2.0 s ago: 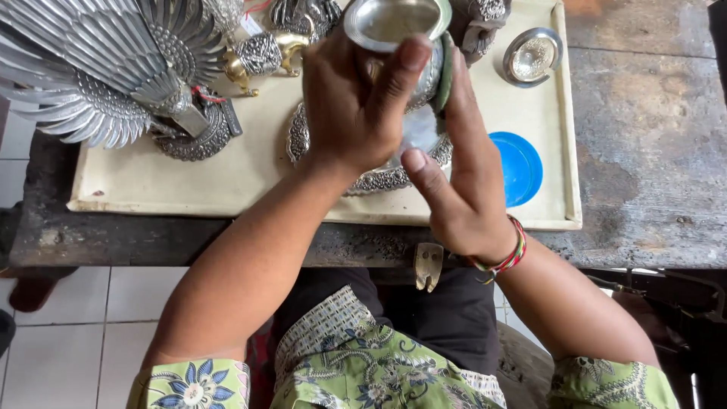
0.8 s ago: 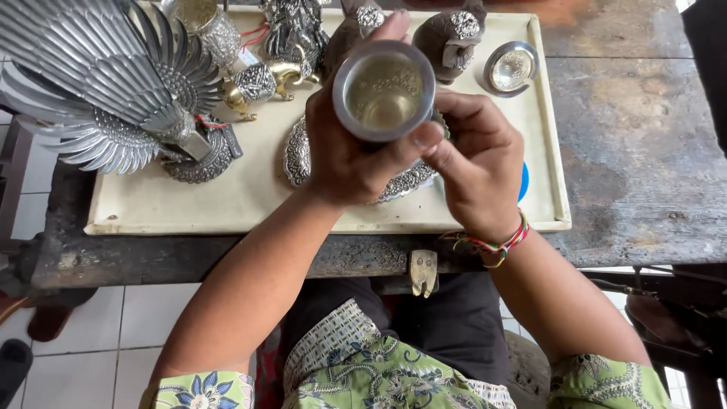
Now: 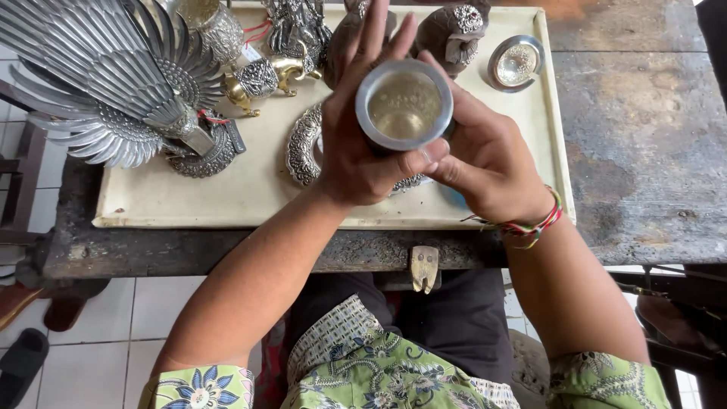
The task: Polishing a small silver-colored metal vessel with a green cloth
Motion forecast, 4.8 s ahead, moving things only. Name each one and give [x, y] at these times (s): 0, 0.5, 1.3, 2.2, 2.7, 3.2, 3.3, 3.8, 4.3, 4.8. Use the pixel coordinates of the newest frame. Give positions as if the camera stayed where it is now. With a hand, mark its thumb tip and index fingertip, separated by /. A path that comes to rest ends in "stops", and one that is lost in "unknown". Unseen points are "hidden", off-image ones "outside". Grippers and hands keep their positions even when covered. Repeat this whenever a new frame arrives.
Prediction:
small silver vessel: [403, 107] [404, 110] [398, 110] [373, 74] [384, 80] [379, 86] [374, 81] [381, 79] [396, 104] [394, 95]
green polishing cloth: [448, 118] [454, 118] [449, 129] [404, 103] [427, 95] [439, 138] [438, 146] [477, 87] [439, 172] [459, 150]
left hand: [436, 143]/[409, 25] [436, 145]/[411, 28] [436, 150]/[402, 27] [379, 76]/[392, 31] [403, 97]/[400, 42] [384, 92]/[367, 20] [380, 85]/[380, 23] [379, 73]/[402, 46] [384, 74]/[428, 65] [396, 80]/[417, 63]
right hand: [426, 165]/[426, 61] [429, 165]/[420, 87] [425, 165]/[426, 83] [378, 171]/[449, 94] [395, 153]/[434, 54] [430, 142]/[430, 111] [421, 143]/[427, 122] [472, 114]/[522, 48] [435, 191]/[423, 146] [438, 138]/[436, 136]

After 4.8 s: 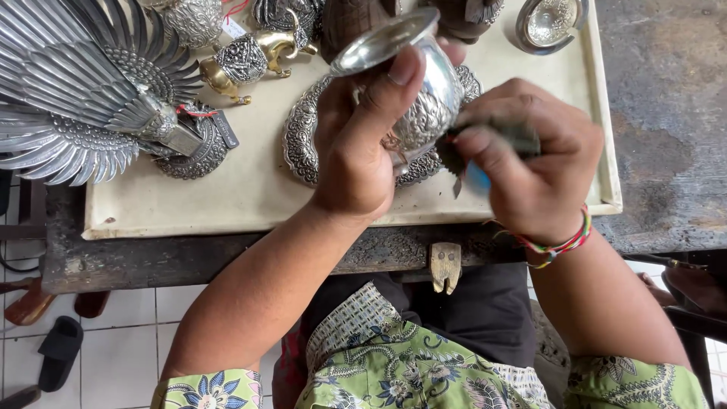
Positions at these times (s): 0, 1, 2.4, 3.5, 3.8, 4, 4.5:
small silver vessel: [407, 82] [385, 62] [384, 92] [360, 51] [385, 61] [385, 53] [347, 4]
green polishing cloth: [488, 142] [549, 69] [405, 109] [404, 64] [444, 41] [441, 57] [396, 47]
left hand: [410, 63]/[435, 36] [431, 78]/[370, 48] [387, 48]/[399, 62] [292, 23]/outside [334, 35]/[341, 60] [346, 33]/[349, 23] outside/[315, 4]
right hand: [462, 129]/[459, 124] [601, 76]/[599, 55] [407, 206]/[432, 113] [383, 159]/[409, 26] [414, 132]/[397, 39] [432, 129]/[432, 10] [395, 153]/[412, 0]

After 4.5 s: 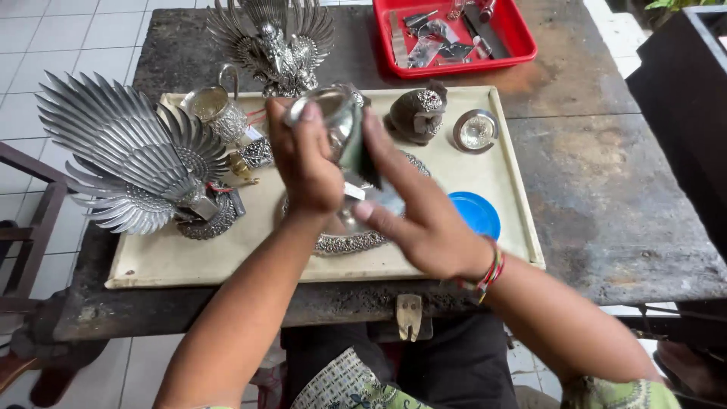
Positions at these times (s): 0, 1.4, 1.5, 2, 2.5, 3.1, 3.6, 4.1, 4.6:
small silver vessel: [332, 123] [336, 115] [346, 120] [366, 122] [383, 129] [397, 145] [392, 146] [399, 157] [397, 169]
green polishing cloth: [358, 148] [362, 142] [377, 140] [413, 145] [429, 128] [450, 149] [423, 122] [406, 121] [392, 123]
left hand: [307, 109]/[312, 122] [305, 100]/[313, 115] [315, 106]/[318, 122] [381, 158]/[358, 112] [413, 162]/[357, 115] [410, 172]/[372, 130] [410, 177]/[382, 116] [413, 176]/[393, 112] [420, 181]/[389, 137]
right hand: [359, 210]/[367, 124] [365, 208]/[373, 120] [372, 183]/[379, 111] [390, 169]/[408, 118] [397, 177]/[401, 118] [409, 180]/[422, 130] [421, 173]/[433, 106] [417, 167]/[416, 104] [405, 181]/[405, 111]

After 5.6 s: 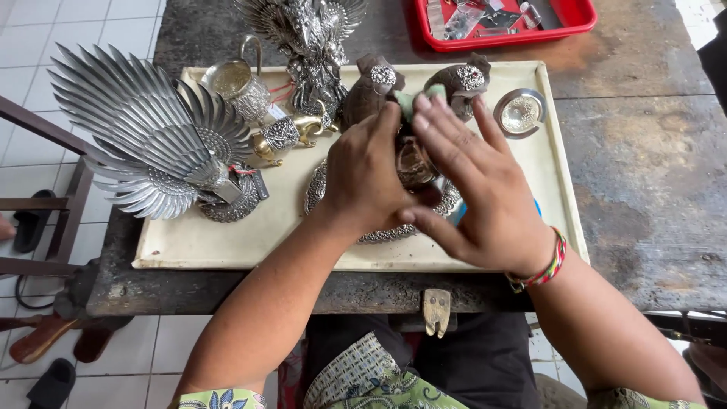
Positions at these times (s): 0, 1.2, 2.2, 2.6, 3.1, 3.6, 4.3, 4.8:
green polishing cloth: [416, 105] [439, 143] [407, 133] [423, 113] [410, 126] [413, 137] [424, 140] [421, 144]
left hand: [455, 177]/[406, 124] [440, 195]/[418, 128] [451, 196]/[418, 120] [442, 179]/[412, 131] [442, 193]/[424, 118] [434, 202]/[417, 148] [442, 200]/[420, 60] [440, 200]/[412, 59]
right hand: [400, 218]/[416, 120] [420, 207]/[444, 101] [414, 208]/[416, 118] [419, 177]/[425, 94] [427, 183]/[414, 127] [427, 181]/[411, 147] [419, 197]/[434, 117] [422, 200]/[423, 136]

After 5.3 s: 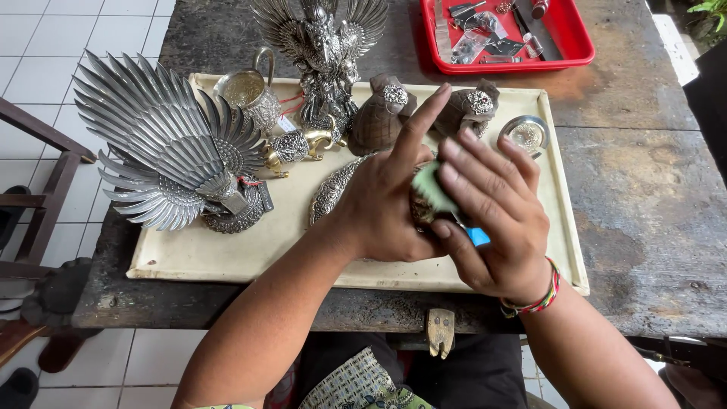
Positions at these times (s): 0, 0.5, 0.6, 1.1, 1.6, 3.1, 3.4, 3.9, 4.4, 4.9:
small silver vessel: [427, 204] [435, 187] [429, 188] [429, 184] [427, 191] [425, 200] [426, 196] [423, 197] [431, 183] [426, 181]
green polishing cloth: [432, 187] [449, 159] [436, 155] [435, 152] [435, 165] [427, 191] [426, 170] [426, 183] [448, 163] [437, 156]
left hand: [453, 230]/[438, 98] [441, 212]/[427, 86] [433, 214]/[436, 93] [455, 215]/[430, 95] [456, 217]/[434, 98] [444, 224]/[440, 101] [448, 219]/[432, 100] [445, 219]/[429, 98] [441, 217]/[421, 88] [433, 215]/[418, 86]
right hand: [438, 223]/[439, 173] [433, 217]/[451, 142] [433, 209]/[440, 153] [438, 200]/[439, 151] [439, 200]/[435, 163] [442, 211]/[433, 173] [431, 203]/[431, 153] [436, 202]/[429, 165] [446, 202]/[437, 129] [440, 203]/[433, 135]

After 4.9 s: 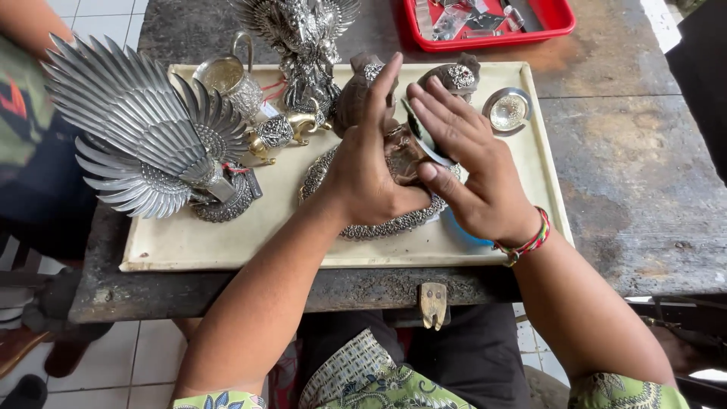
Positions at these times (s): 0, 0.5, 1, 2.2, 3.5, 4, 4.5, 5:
small silver vessel: [410, 152] [406, 157] [408, 160] [409, 173] [396, 138] [419, 150] [393, 132] [388, 149]
green polishing cloth: [418, 125] [421, 138] [421, 147] [418, 157] [419, 170] [532, 88] [420, 100] [389, 114]
left hand: [419, 186]/[396, 56] [418, 190]/[407, 62] [418, 194]/[411, 66] [433, 204]/[419, 68] [436, 182]/[369, 40] [432, 190]/[402, 48] [424, 171]/[360, 35] [436, 180]/[362, 43]
right hand: [424, 171]/[413, 104] [422, 171]/[412, 119] [421, 174]/[412, 130] [427, 184]/[419, 121] [440, 194]/[414, 157] [541, 95]/[545, 85] [427, 179]/[433, 94] [409, 173]/[402, 79]

